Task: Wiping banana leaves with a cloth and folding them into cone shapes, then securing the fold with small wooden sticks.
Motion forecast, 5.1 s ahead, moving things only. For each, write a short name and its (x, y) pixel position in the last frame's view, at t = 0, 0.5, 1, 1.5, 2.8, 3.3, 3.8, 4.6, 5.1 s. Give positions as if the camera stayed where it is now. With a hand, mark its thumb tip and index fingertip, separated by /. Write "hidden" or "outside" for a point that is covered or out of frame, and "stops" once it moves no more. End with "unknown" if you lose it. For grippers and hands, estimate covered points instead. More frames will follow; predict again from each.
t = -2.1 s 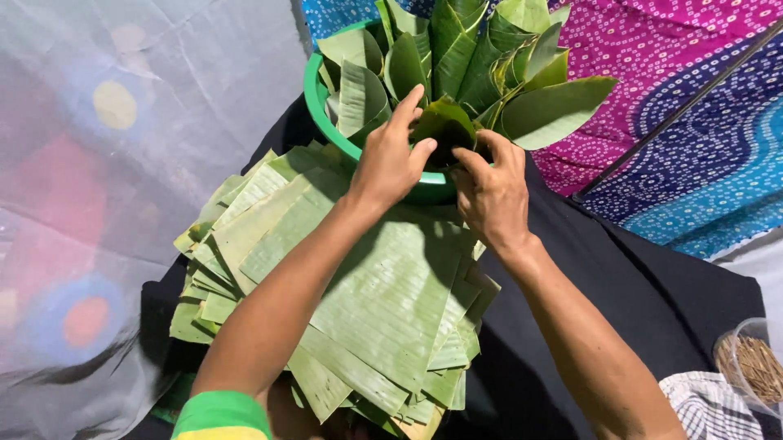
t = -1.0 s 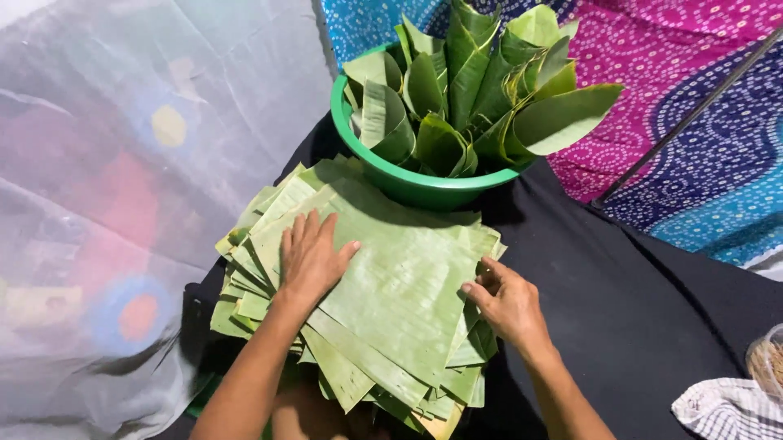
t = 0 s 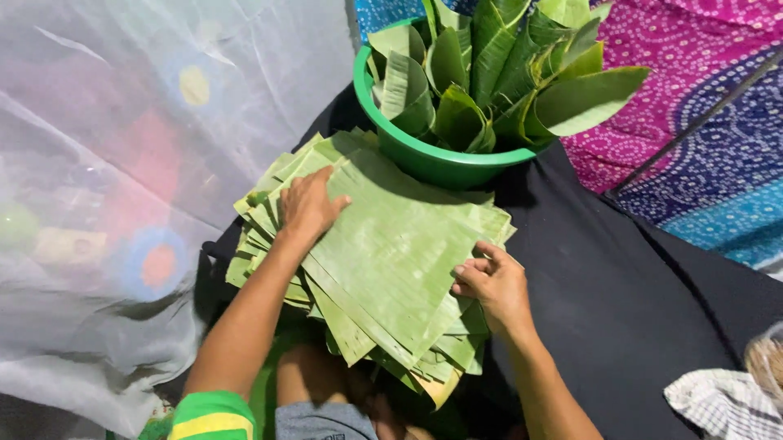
banana leaf sheet: (394, 247) (429, 282) (529, 342) (601, 365) (636, 389) (583, 368) (611, 380) (614, 385) (660, 414)
white checkered cloth: (724, 406) (724, 406) (724, 406) (724, 406) (558, 341) (634, 346) (561, 336) (727, 411) outside
left hand: (346, 200)/(330, 169) (368, 234)/(369, 204) (486, 292)/(486, 253) outside (524, 343)/(522, 297) (517, 337)/(512, 300) (516, 338)/(525, 306) (519, 347)/(531, 322) (538, 366)/(560, 356)
right hand: (457, 269)/(479, 245) (521, 294)/(528, 274) (616, 392)/(625, 379) outside/(606, 422) (548, 366)/(577, 341) (601, 348)/(612, 326) (523, 349)/(541, 321) (736, 406)/(755, 378) outside

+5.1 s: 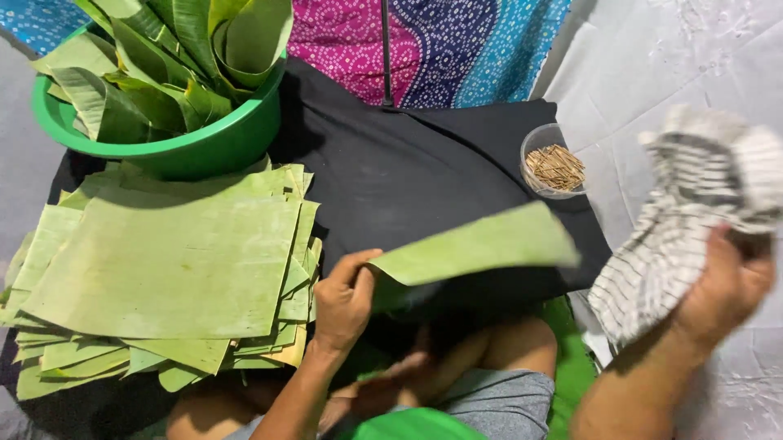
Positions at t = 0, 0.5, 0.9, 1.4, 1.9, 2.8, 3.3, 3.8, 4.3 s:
banana leaf sheet: (465, 251) (451, 249) (429, 258) (448, 245) (428, 253) (433, 257) (431, 239) (445, 236) (434, 243)
white checkered cloth: (679, 220) (388, 245) (458, 219) (393, 252) (447, 201) (470, 205) (527, 215) (520, 212) (526, 225)
left hand: (368, 272)/(376, 254) (361, 258)/(364, 245) (362, 261)/(361, 246) (354, 255)/(359, 245) (367, 263)/(359, 245) (372, 264)/(363, 244) (364, 248)/(362, 222) (416, 311)/(428, 305) (404, 334)/(404, 310)
right hand: (718, 233)/(739, 205) (375, 267)/(378, 243) (431, 243)/(431, 220) (384, 268)/(375, 256) (430, 218)/(425, 200) (448, 221)/(440, 201) (535, 216)/(522, 199) (506, 228)/(511, 206) (508, 225)/(514, 217)

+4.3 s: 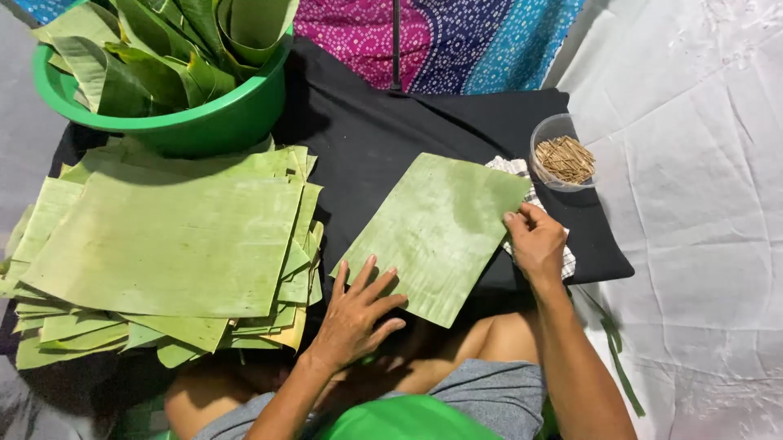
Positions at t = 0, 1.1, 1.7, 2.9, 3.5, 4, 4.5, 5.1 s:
banana leaf sheet: (434, 235) (462, 236) (438, 242) (434, 241) (427, 240) (423, 243) (436, 244) (438, 242)
left hand: (401, 324)/(401, 300) (413, 322)/(386, 276) (352, 272)/(367, 224) (431, 208)/(432, 195) (423, 182)/(427, 177) (420, 199)/(437, 194) (404, 216)/(422, 188) (413, 197)/(423, 191)
right hand: (510, 218)/(517, 210) (531, 279)/(546, 256) (547, 276)/(528, 259) (491, 252)/(482, 209) (477, 258)/(452, 239) (468, 272)/(449, 240) (490, 220)/(471, 214) (473, 253)/(487, 195)

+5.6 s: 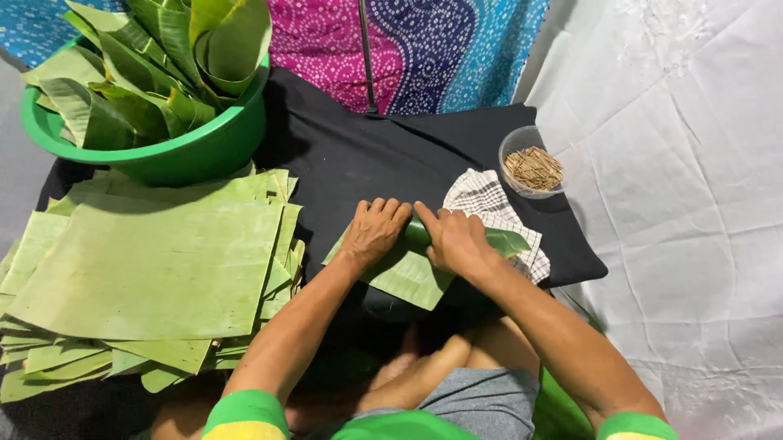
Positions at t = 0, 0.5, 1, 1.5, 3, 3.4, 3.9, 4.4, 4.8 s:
banana leaf sheet: (422, 257) (405, 273) (403, 264) (410, 211) (391, 270) (381, 266) stops
left hand: (399, 217)/(404, 209) (392, 272)/(399, 244) (387, 257)/(397, 244) (399, 228)/(383, 216) (379, 256)/(372, 254) (379, 253)/(373, 260) (382, 267)/(378, 272) (388, 281)/(387, 275) (378, 260)/(372, 253)
right hand: (434, 251)/(421, 204) (428, 248)/(404, 220) (448, 252)/(409, 219) (455, 270)/(456, 244) (409, 282)/(409, 246) (384, 315)/(398, 254) (390, 309)/(401, 251) (388, 313)/(402, 249) (406, 275)/(392, 256)

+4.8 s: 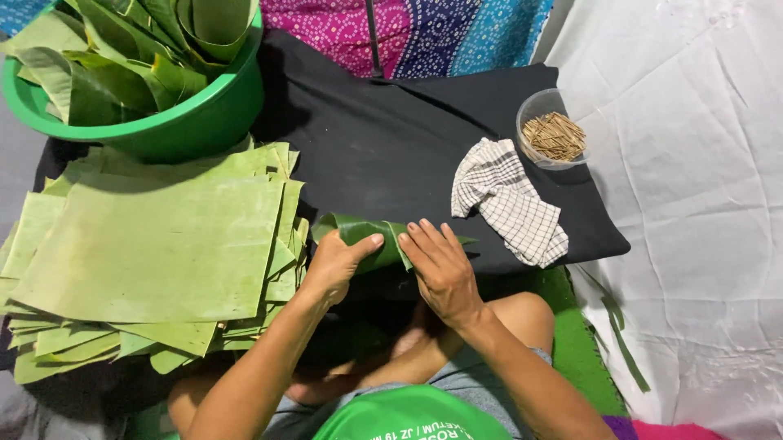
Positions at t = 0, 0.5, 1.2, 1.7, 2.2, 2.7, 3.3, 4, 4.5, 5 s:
banana leaf sheet: (385, 243) (383, 249) (373, 249) (367, 244) (373, 212) (361, 211) (367, 203) (384, 204) (454, 186) (481, 163)
left hand: (383, 239)/(377, 232) (382, 238)/(379, 236) (379, 248)/(377, 238) (374, 239)/(375, 229) (393, 238)/(367, 204) (404, 221)/(376, 201) (397, 213)/(385, 198) (390, 226)/(381, 211) (454, 215)/(442, 197) (485, 189)/(480, 175)
right hand: (412, 254)/(398, 235) (402, 256)/(392, 249) (394, 267)/(387, 256) (410, 270)/(401, 238) (404, 254)/(417, 229) (409, 244)/(406, 233) (396, 261)/(399, 229) (504, 202)/(507, 199) (551, 156)/(548, 150) (547, 172)/(538, 169)

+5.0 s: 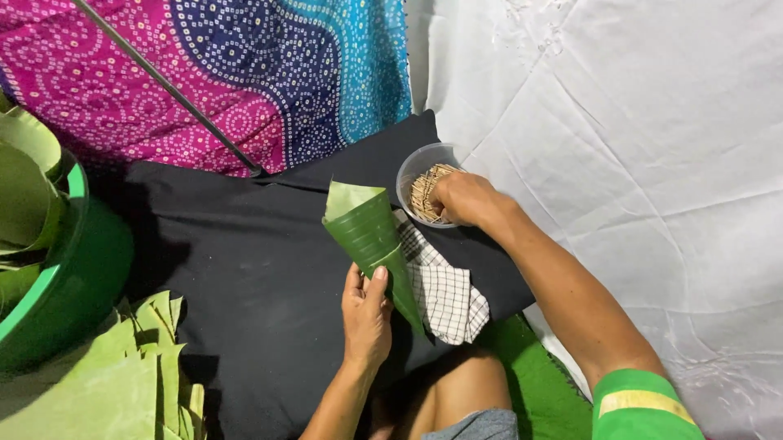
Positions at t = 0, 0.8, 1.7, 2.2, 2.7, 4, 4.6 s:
right hand: (451, 211)/(442, 210) (450, 185)/(434, 171) (456, 197)/(456, 200) (457, 186)/(444, 174) (458, 217)/(454, 210) (455, 180)/(443, 167) (447, 193)/(442, 187)

